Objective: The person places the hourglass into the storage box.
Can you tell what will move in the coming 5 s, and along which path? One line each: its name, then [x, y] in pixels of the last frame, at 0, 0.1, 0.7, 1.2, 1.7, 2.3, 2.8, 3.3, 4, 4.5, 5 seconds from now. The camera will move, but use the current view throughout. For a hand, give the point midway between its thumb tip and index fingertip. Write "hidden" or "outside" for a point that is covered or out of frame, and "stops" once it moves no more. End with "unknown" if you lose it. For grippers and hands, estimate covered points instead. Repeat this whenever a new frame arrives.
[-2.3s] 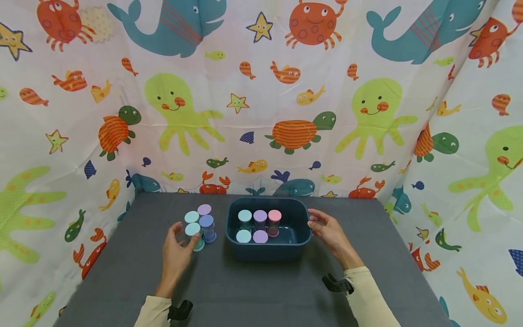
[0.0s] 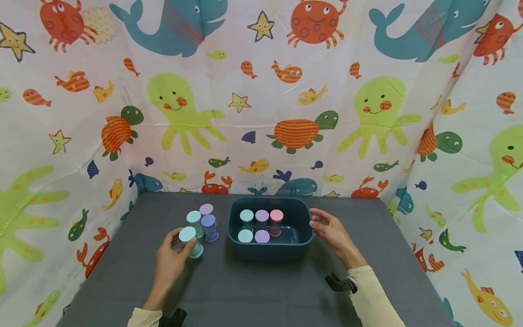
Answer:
mint green hourglass: [191, 243] [191, 241] [196, 227] [210, 217] [233, 213] [258, 210] [276, 215] [287, 222] [290, 227] [292, 233] [294, 237]
left hand: [193, 232] [193, 231] [197, 218] [211, 207] [235, 202] [262, 199] [280, 204] [291, 213] [295, 220] [297, 230] [298, 233]

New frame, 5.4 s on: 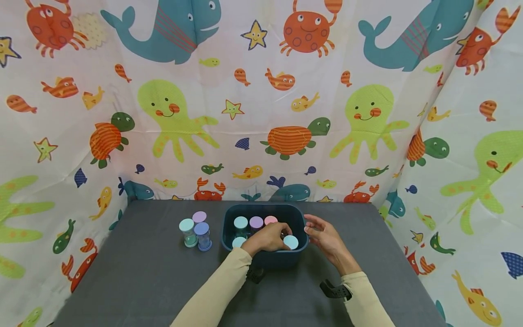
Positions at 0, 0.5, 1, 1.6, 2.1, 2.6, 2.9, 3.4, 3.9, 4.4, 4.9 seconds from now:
left hand: [293, 242] [293, 243] [292, 234] [275, 225] [253, 221] [225, 218] [205, 217] [188, 220] [187, 222] [189, 224] [191, 224]

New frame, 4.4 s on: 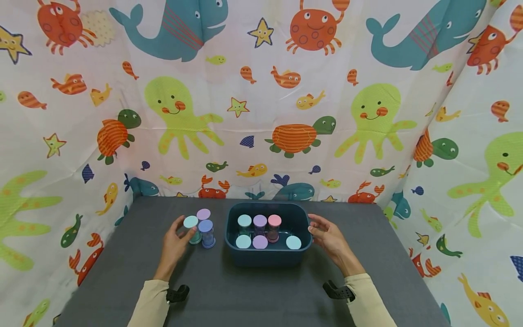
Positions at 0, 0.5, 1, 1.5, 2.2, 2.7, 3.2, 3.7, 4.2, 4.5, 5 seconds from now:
mint green hourglass: [193, 230] [192, 231] [187, 232] [187, 229] [191, 212] [207, 205] [240, 204] [262, 212] [272, 222] [274, 226] [278, 232]
left hand: [193, 221] [195, 222] [189, 222] [188, 219] [192, 201] [208, 193] [243, 193] [265, 202] [276, 213] [279, 218] [284, 226]

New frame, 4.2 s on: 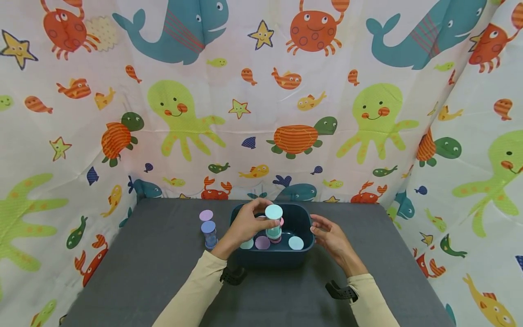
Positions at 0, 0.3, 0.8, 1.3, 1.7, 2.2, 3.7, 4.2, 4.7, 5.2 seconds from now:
mint green hourglass: [274, 222] [276, 227] [280, 233] [279, 238] [279, 242] stops
left hand: [278, 213] [281, 218] [286, 226] [284, 235] [282, 239] [280, 242] [281, 234] [262, 222] [233, 215] [209, 216]

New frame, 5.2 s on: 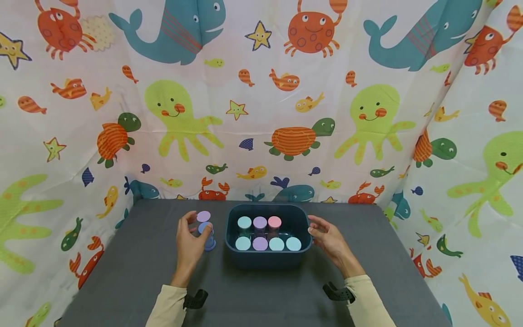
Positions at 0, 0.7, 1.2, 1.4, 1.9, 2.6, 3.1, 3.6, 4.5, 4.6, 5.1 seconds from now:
blue hourglass: [208, 236] [207, 236] [207, 237] [206, 237] [203, 236] [213, 220] [235, 212] [260, 208] [286, 211] [287, 212] [291, 217]
left hand: [207, 217] [209, 225] [209, 228] [208, 229] [205, 227] [214, 210] [237, 201] [262, 197] [288, 202] [290, 203] [295, 208]

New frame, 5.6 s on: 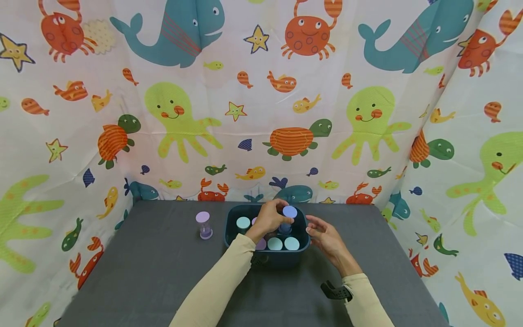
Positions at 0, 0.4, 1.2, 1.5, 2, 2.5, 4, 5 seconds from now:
left hand: [293, 212] [291, 215] [288, 221] [285, 218] [273, 211] [252, 206] [204, 215] [206, 218]

